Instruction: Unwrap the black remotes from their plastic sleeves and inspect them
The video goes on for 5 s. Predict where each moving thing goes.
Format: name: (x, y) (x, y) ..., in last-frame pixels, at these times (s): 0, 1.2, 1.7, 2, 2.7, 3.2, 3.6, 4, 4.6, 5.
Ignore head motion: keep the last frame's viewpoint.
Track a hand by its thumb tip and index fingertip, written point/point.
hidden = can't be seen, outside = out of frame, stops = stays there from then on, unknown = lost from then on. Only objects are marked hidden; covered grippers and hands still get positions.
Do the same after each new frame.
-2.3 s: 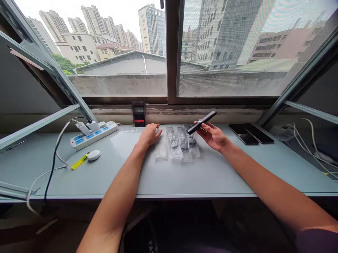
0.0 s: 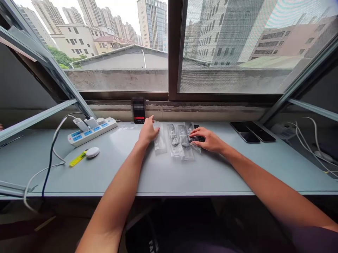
black remote control: (191, 135) (182, 138) (182, 137) (182, 138) (181, 136) (180, 137) (182, 139) (184, 140) (184, 141) (192, 132)
clear plastic sleeve: (160, 139) (160, 146) stops
clear plastic sleeve: (193, 138) (183, 139) (182, 137) (182, 138) (178, 133) (176, 131) (176, 130) (175, 127) (156, 120) (152, 129)
left hand: (158, 128)/(155, 116) (174, 119)/(174, 124) (171, 115)/(173, 125) (172, 117)/(170, 128) (169, 114)/(166, 127) (169, 114)/(166, 128) (173, 117)/(169, 129) (175, 118)/(171, 132) (150, 111)/(151, 117) (153, 117)/(151, 120)
right hand: (192, 143)/(189, 139) (185, 141)/(181, 143) (184, 144)/(181, 144) (184, 143)/(181, 146) (185, 145)/(182, 146) (185, 146)/(182, 147) (185, 145)/(183, 146) (185, 145)/(183, 145) (186, 139)/(182, 144) (193, 133)/(187, 134)

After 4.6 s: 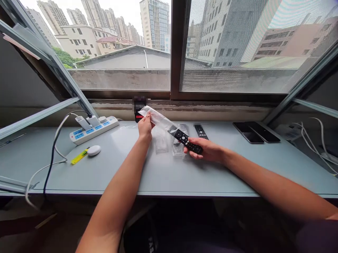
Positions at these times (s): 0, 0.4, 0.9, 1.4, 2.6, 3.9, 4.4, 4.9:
black remote control: (186, 141) (194, 132) (194, 129) (198, 127) (202, 120) (196, 130) (200, 126) (200, 122)
clear plastic sleeve: (157, 119) (153, 128) (159, 133) (159, 138) stops
left hand: (152, 110)/(153, 116) (154, 116)/(152, 119) (163, 125)/(159, 121) (158, 123)/(156, 122) stops
right hand: (187, 139)/(184, 143) (195, 132)/(189, 133) (196, 128)/(192, 130) (201, 123)/(196, 126) (205, 120)/(201, 121) (194, 134)/(196, 126) (201, 124)/(198, 125) (199, 130)/(200, 125)

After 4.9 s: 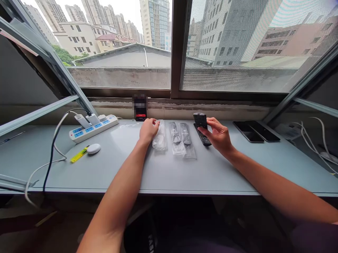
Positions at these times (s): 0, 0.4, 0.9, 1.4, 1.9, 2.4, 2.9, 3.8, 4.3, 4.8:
black remote control: (201, 121) (202, 121) (204, 121) (202, 119) (205, 124) (205, 122) (205, 122) (203, 119) (204, 127) (203, 124)
left hand: (158, 121)/(157, 122) (158, 121)/(157, 122) (158, 122)/(157, 122) (158, 122)/(157, 122) (158, 122)/(157, 122) (144, 106)/(127, 96) (146, 105)/(130, 94) (139, 116)/(141, 116) (158, 124)/(160, 124) (158, 124)/(160, 125)
right hand: (200, 129)/(200, 124) (207, 119)/(201, 122) (208, 116)/(204, 120) (205, 120)/(201, 120) (199, 129)/(201, 122) (202, 125)/(201, 121) (202, 124)/(201, 121) (207, 119)/(203, 117) (199, 131)/(203, 121) (205, 119)/(202, 122)

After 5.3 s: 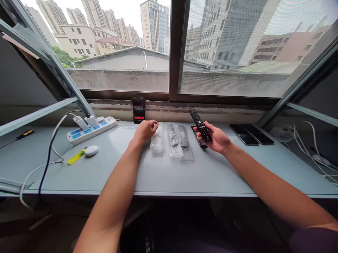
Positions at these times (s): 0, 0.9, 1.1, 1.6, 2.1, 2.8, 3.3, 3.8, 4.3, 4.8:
black remote control: (200, 125) (194, 128) (197, 129) (203, 132) (198, 129) (192, 140) (191, 134) stops
black remote control: (183, 137) (183, 137) (183, 137) (183, 137) (183, 137) (183, 137) (183, 137) (182, 137) (188, 135) (192, 132)
clear plastic sleeve: (185, 142) (185, 142) (185, 142) (185, 142) (185, 142) (185, 142) (185, 142) (184, 140) (188, 135) (192, 132)
left hand: (156, 126)/(158, 126) (156, 126)/(158, 127) (156, 126)/(158, 127) (156, 126)/(158, 127) (156, 126)/(158, 127) (162, 126)/(160, 123) (172, 135)/(170, 128) (171, 134)/(169, 127) (164, 128)/(164, 126) (167, 124)/(167, 121)
right hand: (202, 122)/(199, 124) (194, 132)/(193, 128) (199, 125)/(195, 129) (197, 132)/(198, 129) (199, 127)/(199, 115) (190, 142)/(187, 137) (186, 149)/(185, 139) (187, 144)/(186, 146) (192, 135)/(190, 135) (196, 131)/(195, 132)

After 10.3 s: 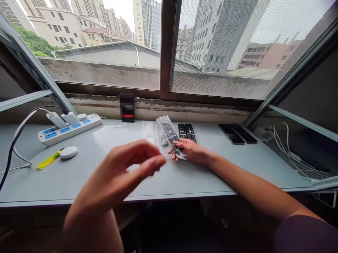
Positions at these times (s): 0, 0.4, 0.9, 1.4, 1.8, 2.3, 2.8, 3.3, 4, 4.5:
black remote control: (172, 137) (172, 138) (171, 137) (171, 137) (170, 137) (171, 134) (181, 128) (187, 129) (184, 130) (186, 127)
clear plastic sleeve: (171, 136) (173, 139) (170, 137) (167, 131) (162, 127) (147, 127) (135, 128) (148, 132) (150, 137) (150, 137)
left hand: (160, 161)/(156, 160) (169, 113)/(168, 123) (162, 112)/(162, 117) (163, 114)/(162, 127) (160, 114)/(158, 125) unknown
right hand: (173, 142)/(171, 145) (174, 143)/(172, 147) (174, 146)/(171, 146) (173, 146)/(172, 147) (173, 145)/(172, 147) (179, 141)/(174, 141) (185, 128)/(176, 130) (185, 131)/(183, 132) (186, 127)/(180, 128) (186, 129)/(183, 125)

